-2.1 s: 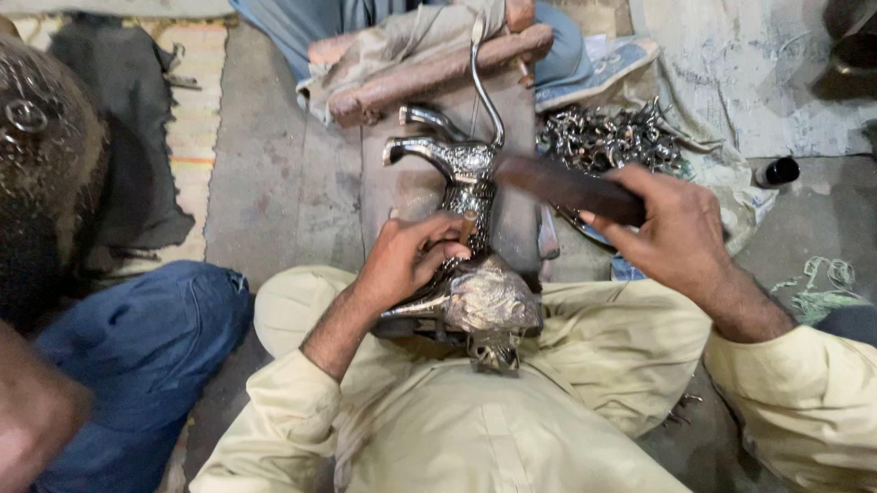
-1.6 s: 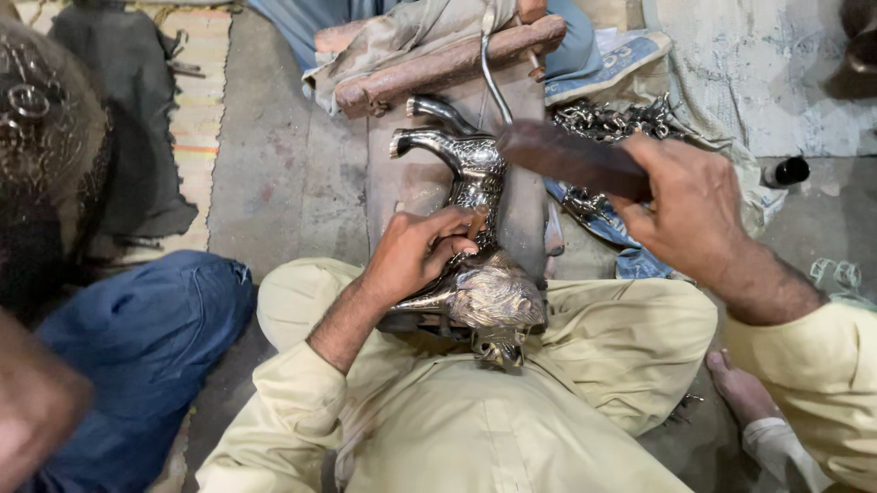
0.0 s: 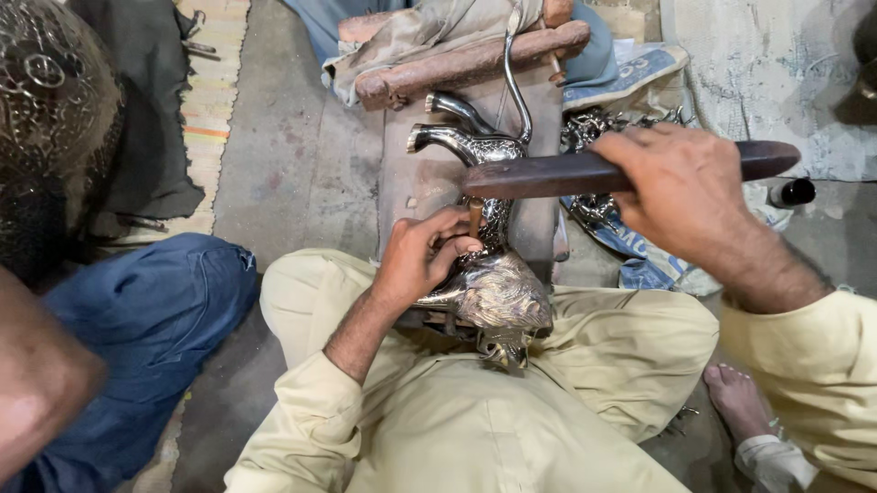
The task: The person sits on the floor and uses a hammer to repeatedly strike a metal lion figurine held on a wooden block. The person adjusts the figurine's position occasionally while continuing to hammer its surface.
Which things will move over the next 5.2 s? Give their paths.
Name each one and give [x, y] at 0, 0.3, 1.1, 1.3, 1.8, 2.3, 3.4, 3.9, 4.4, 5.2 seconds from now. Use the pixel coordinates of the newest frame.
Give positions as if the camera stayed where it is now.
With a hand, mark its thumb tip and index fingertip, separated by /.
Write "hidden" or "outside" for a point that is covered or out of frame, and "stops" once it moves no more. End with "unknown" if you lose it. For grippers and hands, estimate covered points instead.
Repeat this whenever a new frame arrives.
dark wooden striking stick: [630, 168] [625, 166] [591, 134] [614, 150] [603, 143] [574, 131] [593, 136] [602, 145] [596, 186] [650, 205]
small brown chisel punch: [474, 219] [476, 220] [464, 213] [462, 211] [465, 217] [464, 216] [459, 210] [458, 212] [481, 212] [502, 221]
left hand: [474, 243]/[470, 212] [473, 241]/[476, 213] [472, 236]/[464, 207] [469, 237]/[463, 209] [471, 237]/[465, 210] [472, 235]/[467, 204] [470, 240]/[468, 216] [464, 241]/[459, 211] [481, 236]/[484, 202] [472, 238]/[501, 207]
right hand: [619, 190]/[605, 157] [620, 188]/[606, 159] [585, 155]/[587, 118] [609, 173]/[582, 136] [594, 162]/[574, 130] [591, 154]/[589, 120] [591, 158]/[557, 132] [591, 161]/[556, 142] [580, 226]/[588, 205] [650, 214]/[646, 177]

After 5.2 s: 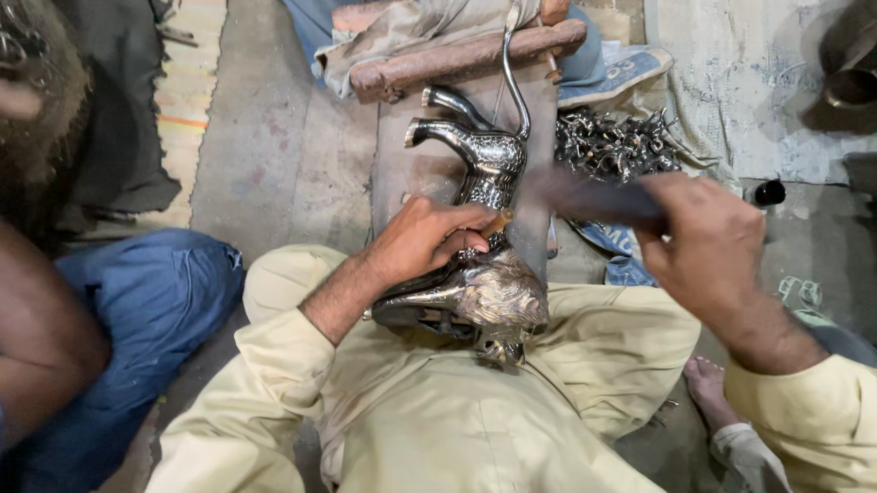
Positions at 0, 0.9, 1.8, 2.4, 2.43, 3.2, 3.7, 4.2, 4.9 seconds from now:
dark wooden striking stick: [644, 208] [647, 219] [643, 202] [662, 213] [659, 209] [649, 203] [645, 201] [651, 188] [635, 207]
left hand: [463, 241]/[494, 210] [479, 248]/[493, 216] stops
right hand: [643, 218]/[640, 180] [638, 239]/[633, 199] [644, 211]/[639, 177] [652, 231]/[648, 194] [649, 223]/[653, 186] [645, 219]/[629, 176] [638, 211]/[625, 177] [632, 205]/[645, 170] [629, 224]/[636, 182]

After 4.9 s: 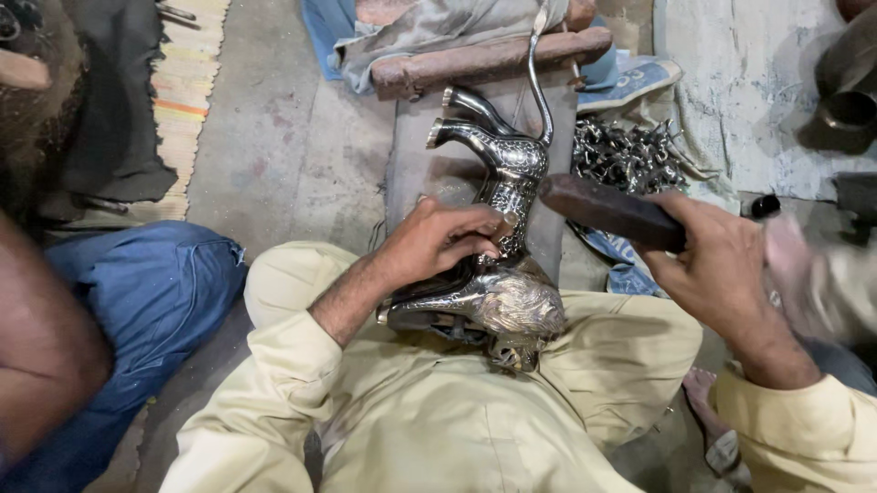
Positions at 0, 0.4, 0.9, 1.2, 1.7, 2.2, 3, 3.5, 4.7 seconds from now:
dark wooden striking stick: [644, 222] [672, 200] [669, 218] [659, 203] [677, 205] [669, 214] [629, 218] [665, 204] [666, 209]
right hand: [638, 238]/[647, 199] [637, 210]/[663, 190] [656, 234]/[648, 199] [647, 220]/[660, 181] [669, 223]/[671, 191] [650, 223]/[640, 184] [632, 249]/[636, 213] [653, 215]/[639, 178] [660, 220]/[650, 188]

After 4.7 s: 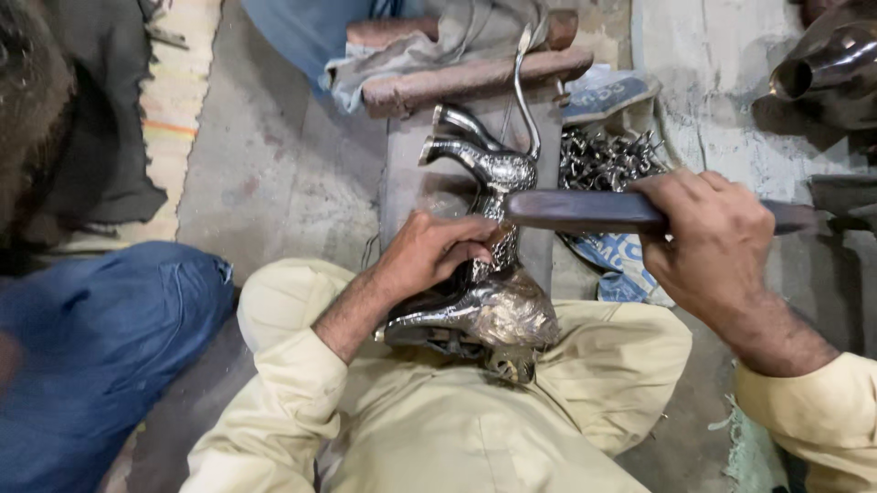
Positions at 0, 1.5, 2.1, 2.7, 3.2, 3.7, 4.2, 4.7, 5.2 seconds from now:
dark wooden striking stick: [658, 214] [671, 233] [627, 228] [557, 169] [525, 91] [531, 90] [526, 86] [507, 87] [505, 93]
small brown chisel punch: [495, 234] [496, 241] [442, 190] [427, 198] [429, 193] stops
left hand: [482, 248]/[497, 223] [468, 249]/[499, 230] [461, 215]/[449, 182] [452, 212]/[431, 199] [451, 213]/[436, 196] [455, 212]/[439, 200] [454, 211]/[440, 195] stops
right hand: [652, 224]/[642, 194] [655, 245]/[651, 214] [604, 264]/[610, 233] [541, 197]/[536, 163] [501, 112]/[478, 102] [517, 135]/[488, 96] [524, 118]/[487, 80] [515, 114]/[493, 72] [520, 122]/[493, 86]

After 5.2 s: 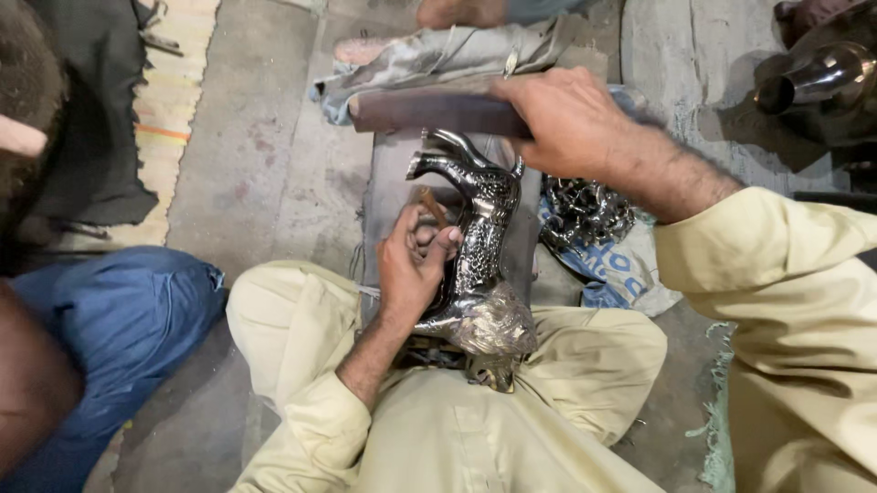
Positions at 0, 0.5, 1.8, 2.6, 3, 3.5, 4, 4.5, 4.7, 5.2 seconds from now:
dark wooden striking stick: [500, 112] [545, 136] [547, 136] [576, 193] [597, 158] [612, 170] [599, 207] [670, 193] [628, 235] [638, 220]
small brown chisel punch: [433, 208] [440, 214] [440, 221] [472, 205] [473, 205] [469, 211] [493, 221] [507, 227] stops
left hand: [450, 230]/[444, 212] [455, 234]/[441, 217] [456, 233]/[441, 215] [478, 233]/[473, 201] [481, 230]/[472, 200] [473, 228]/[466, 194] [490, 244]/[496, 208] [496, 250]/[506, 219] stops
right hand: [514, 140]/[489, 106] [546, 158]/[512, 135] [554, 153]/[531, 125] [566, 232]/[575, 202] [594, 181]/[600, 145] [606, 190]/[596, 148] [585, 239]/[594, 214] [626, 211]/[642, 202] [624, 243]/[624, 217] [612, 229]/[632, 218]

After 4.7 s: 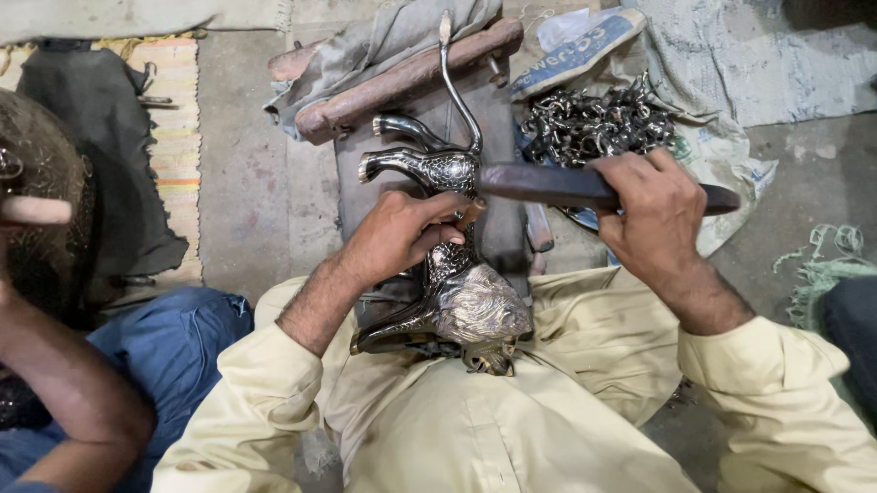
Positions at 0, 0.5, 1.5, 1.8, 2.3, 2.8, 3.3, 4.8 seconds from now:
dark wooden striking stick: [610, 189] [618, 169] [594, 200] [607, 208] [594, 234] [560, 202] [490, 128] [528, 104]
small brown chisel punch: [469, 216] [469, 218] [473, 219] [479, 221] [428, 196] [428, 206] [406, 205] [410, 209]
left hand: [462, 239]/[469, 206] [460, 240]/[467, 207] [460, 245]/[475, 212] [456, 242]/[477, 212] [435, 220]/[433, 187] [436, 229]/[434, 198] [426, 220]/[407, 194] [429, 229]/[416, 205]
right hand: [610, 198]/[599, 171] [591, 186]/[611, 168] [608, 217]/[597, 186] [612, 226]/[601, 194] [571, 258]/[569, 223] [552, 235]/[558, 201] [492, 151]/[488, 106] [536, 130]/[500, 89]

